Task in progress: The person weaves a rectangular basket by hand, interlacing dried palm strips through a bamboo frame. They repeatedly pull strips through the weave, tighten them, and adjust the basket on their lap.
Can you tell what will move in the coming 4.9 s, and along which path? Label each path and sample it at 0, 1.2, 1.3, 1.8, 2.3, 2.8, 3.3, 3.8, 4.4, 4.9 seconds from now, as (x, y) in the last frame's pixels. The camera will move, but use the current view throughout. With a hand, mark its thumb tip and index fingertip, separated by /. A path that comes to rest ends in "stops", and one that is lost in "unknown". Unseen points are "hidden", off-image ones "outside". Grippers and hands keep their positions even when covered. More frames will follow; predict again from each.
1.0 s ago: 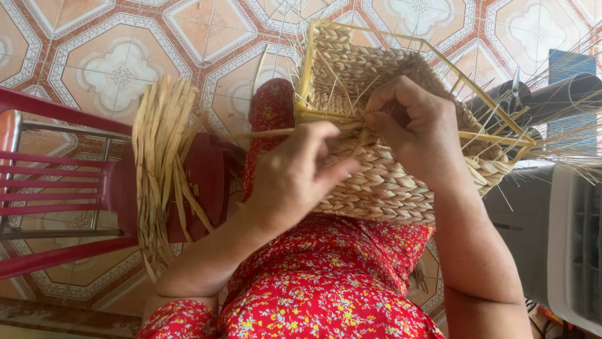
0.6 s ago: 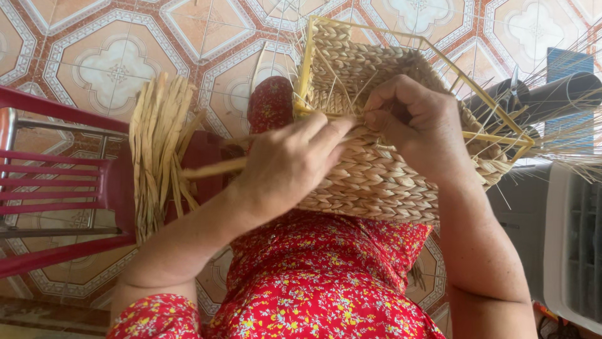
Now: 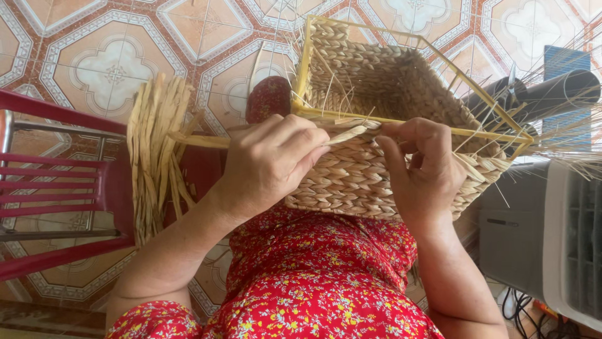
woven rectangular basket with frame: (395, 124) (386, 128) (387, 130) (390, 130) (391, 127) (390, 123) (383, 125) (378, 124) (383, 122) (382, 117)
long dried palm strip: (226, 143) (251, 87) (289, 89) (442, 46) (284, 57) (194, 113) (228, 131) (198, 156) (202, 178) (214, 177)
short dried palm strip: hidden hidden hidden hidden hidden (305, 154) (302, 130) (299, 106) (276, 124) (304, 125)
left hand: (331, 151)/(323, 143) (321, 134)/(330, 131) (311, 142)/(323, 145) (345, 130)/(345, 127) (332, 145)/(334, 129) (285, 131)/(272, 129) (317, 140)/(318, 128) (328, 120)/(328, 116) (293, 131)/(288, 121) (309, 157)/(286, 135)
right hand: (383, 140)/(405, 136) (352, 141)/(352, 118) (353, 140)/(355, 123) (361, 127)/(369, 116) (352, 126)/(350, 119) (349, 125)/(355, 123) (365, 120)/(369, 115) (342, 117)/(344, 111) (338, 124)/(332, 117) (337, 119)/(339, 118)

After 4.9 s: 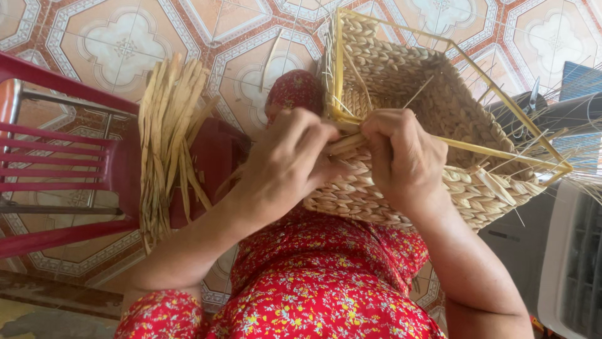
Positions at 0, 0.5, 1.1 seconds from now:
long dried palm strip: (240, 171) (227, 108) (281, 94)
left hand: (340, 160)/(321, 136) (322, 169)/(308, 142) (338, 136)/(333, 132)
right hand: (372, 123)/(377, 123) (348, 132)/(354, 118) (359, 126)/(366, 115)

